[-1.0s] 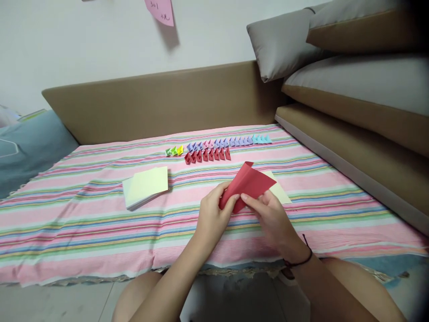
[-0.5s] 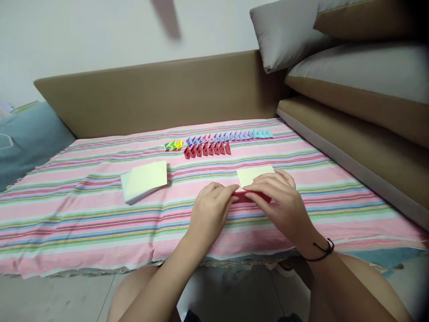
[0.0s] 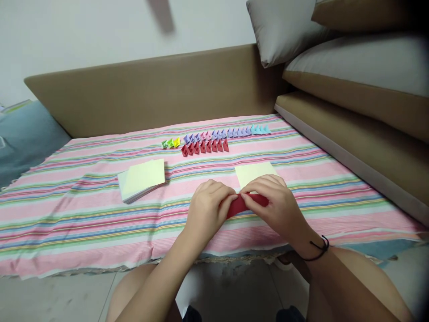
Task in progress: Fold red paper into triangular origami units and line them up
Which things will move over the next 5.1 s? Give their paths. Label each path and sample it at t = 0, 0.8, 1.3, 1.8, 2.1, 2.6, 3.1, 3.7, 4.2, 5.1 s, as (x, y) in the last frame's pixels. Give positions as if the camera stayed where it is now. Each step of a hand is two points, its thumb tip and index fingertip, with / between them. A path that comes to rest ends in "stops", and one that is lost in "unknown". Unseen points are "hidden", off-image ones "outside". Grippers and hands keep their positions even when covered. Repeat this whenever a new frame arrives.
red paper sheet: (241, 203) (238, 201) (251, 184) (241, 203) (230, 199) (250, 194) (243, 172) (230, 192) (245, 189) (234, 175)
left hand: (234, 195)/(234, 199) (230, 193)/(233, 195) (196, 177)/(199, 179) (235, 197)/(238, 200) (227, 191)/(229, 196) (213, 186)/(215, 193) (227, 180)/(235, 184) (236, 191)/(227, 200) (229, 187)/(230, 189) (220, 177)/(232, 172)
right hand: (246, 193)/(244, 198) (247, 191)/(244, 195) (272, 177)/(267, 178) (244, 196)/(240, 200) (261, 184)/(257, 185) (268, 176)/(265, 182) (261, 180)/(263, 177) (231, 205)/(227, 185) (255, 185)/(246, 177) (259, 189)/(251, 165)

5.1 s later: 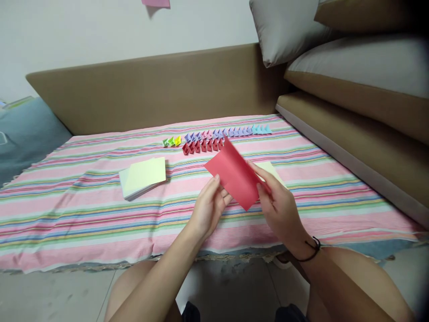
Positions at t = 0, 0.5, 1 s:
red paper sheet: (235, 174) (228, 180) (247, 186)
left hand: (221, 175)/(233, 170) (226, 182)/(223, 170) (236, 187)/(240, 178)
right hand: (260, 187)/(251, 164) (239, 213)/(235, 178) (253, 182)/(252, 178)

